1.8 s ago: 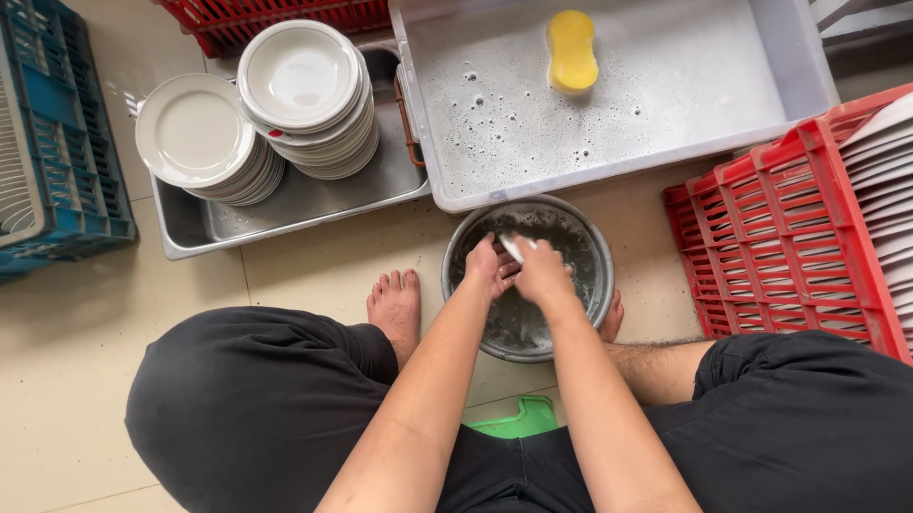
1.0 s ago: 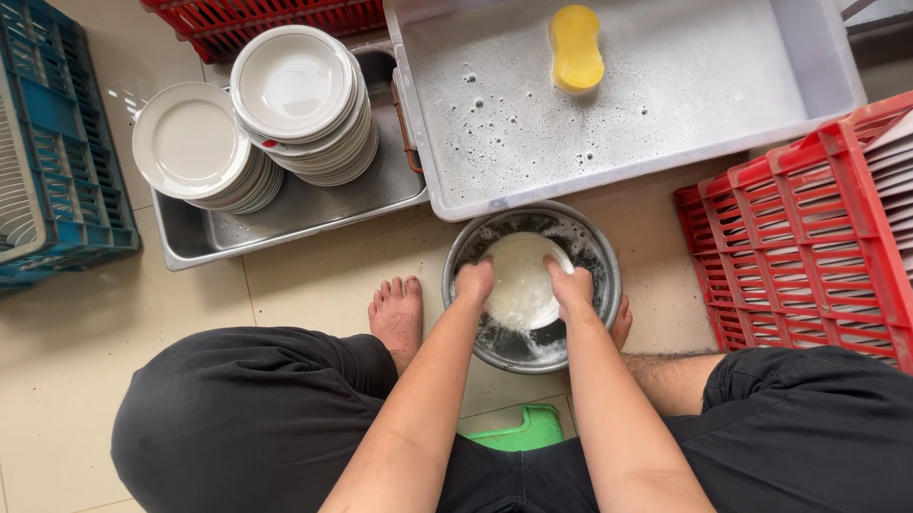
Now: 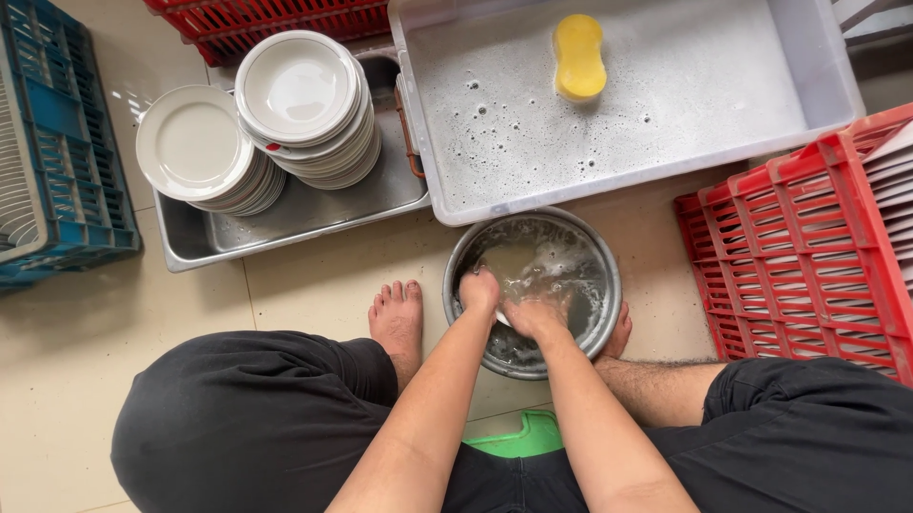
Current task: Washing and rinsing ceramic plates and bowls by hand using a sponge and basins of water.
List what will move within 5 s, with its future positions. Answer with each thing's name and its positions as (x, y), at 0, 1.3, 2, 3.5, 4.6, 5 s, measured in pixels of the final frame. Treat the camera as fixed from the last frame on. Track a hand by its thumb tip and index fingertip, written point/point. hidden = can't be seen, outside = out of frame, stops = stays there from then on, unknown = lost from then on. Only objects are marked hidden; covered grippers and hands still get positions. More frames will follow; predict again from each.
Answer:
plain white ceramic bowl: (519, 282) (522, 264) (524, 269) (536, 287) (529, 320) (526, 326)
left hand: (484, 267)/(485, 274) (482, 253)/(489, 264) (475, 249)/(478, 263) (492, 277)/(505, 290) (509, 272)/(511, 288) (528, 275)/(523, 286)
right hand: (495, 296)/(521, 302) (499, 280)/(516, 280) (516, 294)/(526, 293) (506, 280)/(526, 287) (542, 278)/(536, 297) (544, 335)/(534, 342)

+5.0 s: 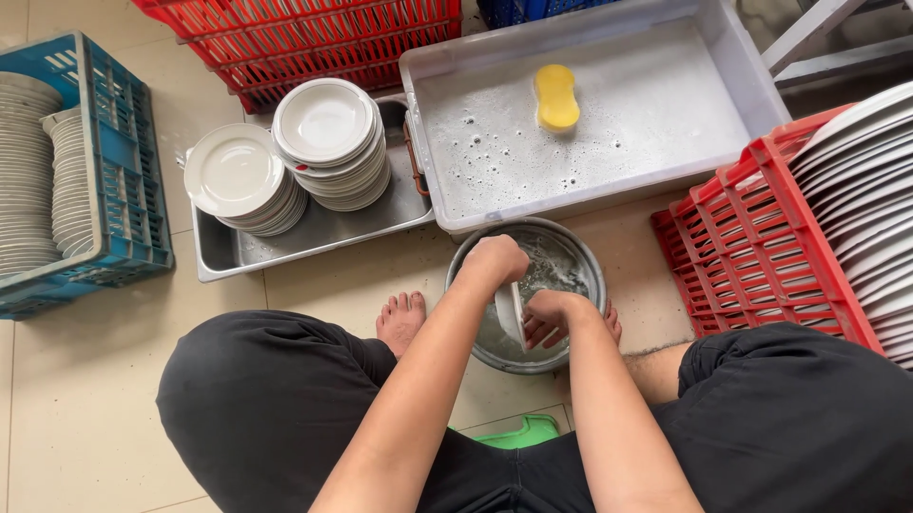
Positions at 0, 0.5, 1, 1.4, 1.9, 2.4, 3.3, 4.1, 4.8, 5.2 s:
plain white ceramic bowl: (511, 309) (510, 290) (443, 178) (342, 97) (316, 108) (313, 114) (311, 111) (321, 116) stops
yellow sponge: (556, 97) (556, 97) (556, 97) (556, 97) (556, 97) (556, 97) (556, 97) (556, 97) (558, 97) (556, 117)
left hand: (509, 259)/(506, 273) (483, 255)/(484, 264) (382, 150)/(390, 141) (278, 101)/(280, 88) (266, 113)/(268, 107) (263, 116)/(263, 114) (330, 131)/(311, 112) (505, 136)/(485, 130) (497, 152)/(497, 144) (488, 144)/(475, 121)
right hand: (527, 319)/(520, 328) (531, 314)/(538, 320) (489, 181)/(495, 161) (371, 84)/(387, 65) (327, 95)/(348, 68) (329, 112)/(346, 80) (399, 117)/(408, 86) (554, 105)/(581, 85) (554, 108)/(575, 80) (553, 123)/(568, 91)

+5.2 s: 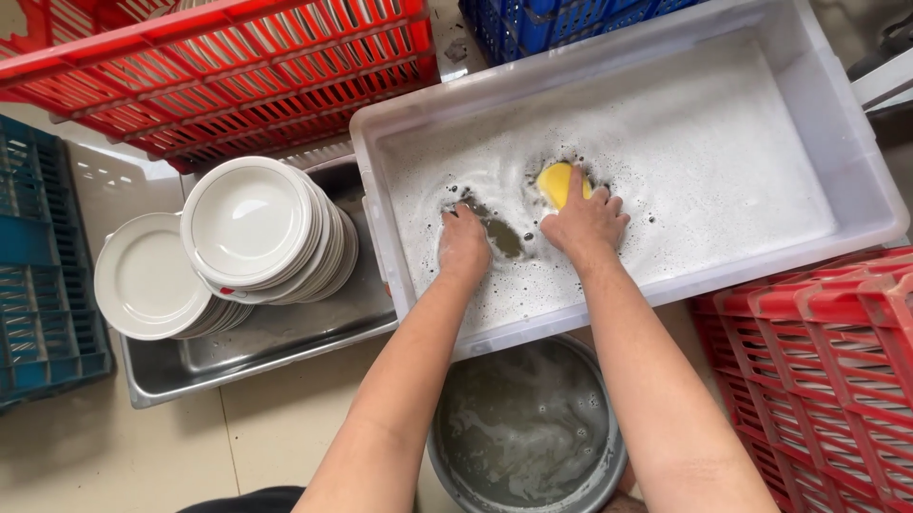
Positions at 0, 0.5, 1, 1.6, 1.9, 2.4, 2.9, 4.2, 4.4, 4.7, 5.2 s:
yellow sponge: (564, 188) (564, 217) (561, 234) (540, 191) (485, 191) (497, 184) (523, 173) (550, 151) (495, 203) (572, 143) (568, 165)
floral-rimmed ceramic bowl: hidden (473, 247) (467, 275) (465, 271) (505, 233) (533, 263) (533, 298) (532, 271) (505, 247) (532, 280) (509, 265)
left hand: (474, 244)/(457, 211) (476, 245)/(448, 217) (452, 265)/(433, 238) (416, 306)/(393, 238) (440, 279)/(431, 208) (470, 314)/(450, 228) (473, 354)/(446, 247) (480, 325)/(450, 217) (447, 312)/(408, 205) (478, 329)/(450, 217) (455, 328)/(421, 209)
right hand: (558, 222)/(580, 174) (555, 232)/(588, 198) (546, 255)/(579, 221) (541, 263)/(533, 193) (487, 266)/(463, 207) (497, 251)/(491, 193) (508, 232)/(515, 148) (544, 209)/(528, 141) (520, 279)/(470, 226) (567, 208)/(548, 134) (568, 241)/(544, 167)

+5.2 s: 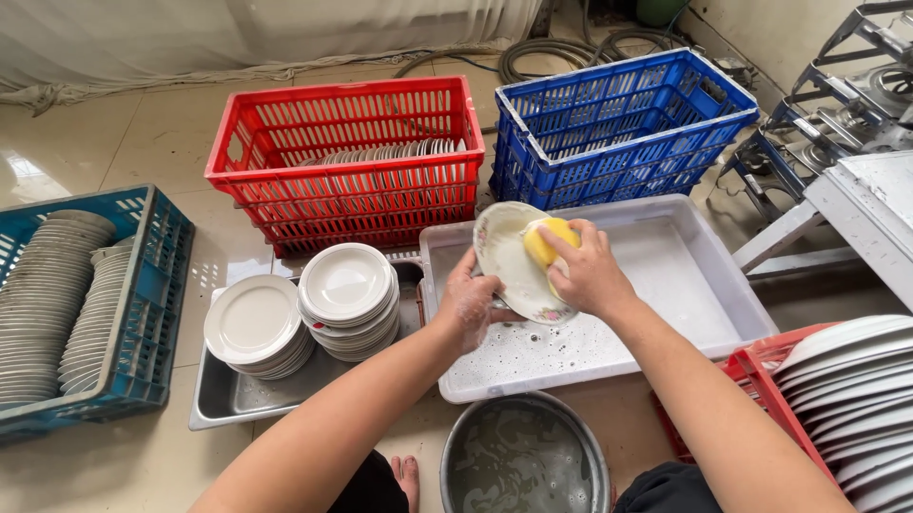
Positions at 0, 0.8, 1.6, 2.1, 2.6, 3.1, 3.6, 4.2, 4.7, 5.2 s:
yellow sponge: (552, 245) (536, 239) (525, 265) (517, 265) (513, 256) (534, 241) (562, 231) (558, 236) (564, 245) (621, 249)
floral-rimmed ceramic bowl: (526, 262) (540, 281) (518, 251) (524, 252) (534, 261) (553, 279) (537, 264) (532, 258) (541, 251) (563, 247)
left hand: (500, 286)/(483, 239) (517, 303)/(499, 249) (492, 277)/(469, 231) (496, 277)/(473, 232) (501, 284)/(481, 236) (522, 298)/(507, 245) (508, 290)/(490, 237) (507, 284)/(489, 225) (543, 305)/(537, 241) (502, 255)/(498, 257)
right hand: (553, 272)/(541, 232) (526, 258)/(531, 218) (539, 279)/(515, 253) (524, 283)/(504, 251) (511, 278)/(504, 238) (526, 254)/(529, 211) (556, 254)/(551, 211) (549, 258)/(546, 217) (538, 237)/(564, 215) (614, 220)/(617, 219)

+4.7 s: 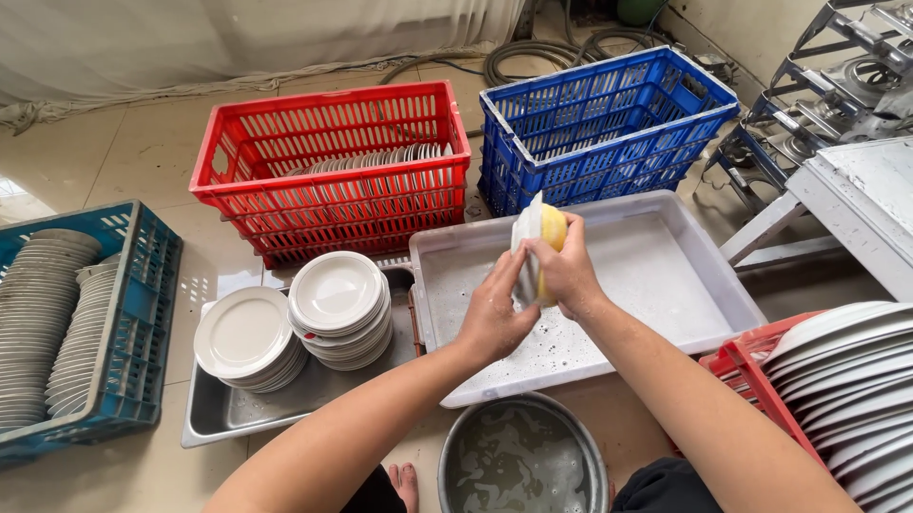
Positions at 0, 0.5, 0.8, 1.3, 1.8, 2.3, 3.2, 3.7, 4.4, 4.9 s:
yellow sponge: (551, 245) (608, 247) (619, 249) (579, 233) (543, 246) (539, 230) (535, 239) (575, 242) (544, 247) (541, 239)
floral-rimmed ceramic bowl: (528, 252) (551, 247) (555, 238) (538, 253) (506, 224) (534, 269) (527, 255) (519, 241) (504, 230) (527, 262)
left hand: (532, 306)/(524, 242) (491, 257)/(488, 260) (500, 255)/(498, 243) (508, 256)/(509, 232) (473, 231)/(469, 208) (512, 258)/(516, 237) (507, 250)/(507, 226) (483, 236)/(483, 213) (464, 230)/(462, 211) (500, 250)/(500, 226)
right hand: (525, 238)/(550, 215) (600, 219)/(603, 217) (619, 222)/(621, 222) (574, 238)/(585, 196) (544, 264)/(532, 226) (538, 250)/(534, 219) (528, 263)/(523, 230) (578, 235)/(582, 213) (547, 273)/(544, 239) (536, 262)/(529, 226)

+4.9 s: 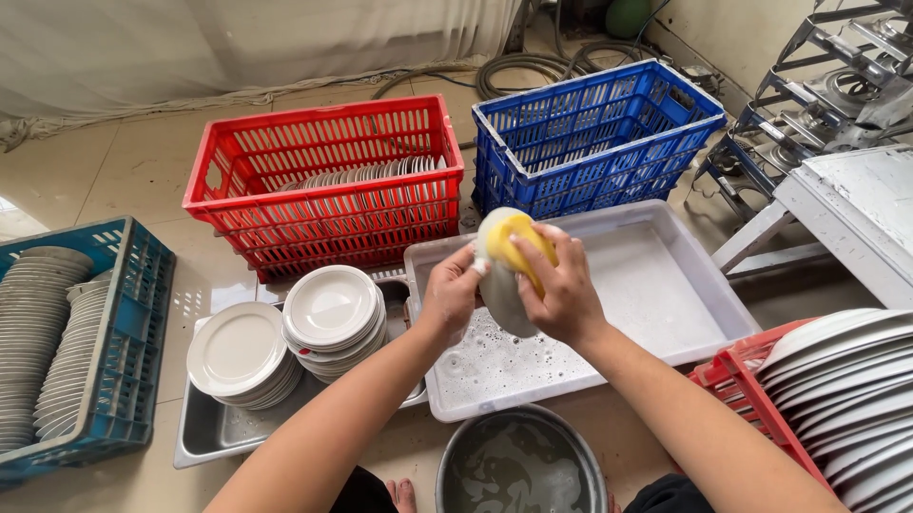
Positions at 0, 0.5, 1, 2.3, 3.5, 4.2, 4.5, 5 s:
yellow sponge: (524, 249) (558, 244) (538, 239) (547, 267) (494, 257) (518, 251) (492, 266) (488, 280)
left hand: (484, 262)/(484, 238) (477, 257)/(478, 232) (487, 266)/(488, 237) (439, 228)/(471, 269) (452, 251)/(469, 257) (451, 255)/(466, 254) (459, 258)/(475, 257) (459, 261)/(471, 256)
right hand: (520, 273)/(512, 238) (555, 247)/(562, 224) (542, 253)/(544, 218) (539, 297)/(533, 270) (496, 279)/(490, 244) (513, 280)/(520, 250) (491, 296)/(488, 254) (490, 307)/(485, 267)

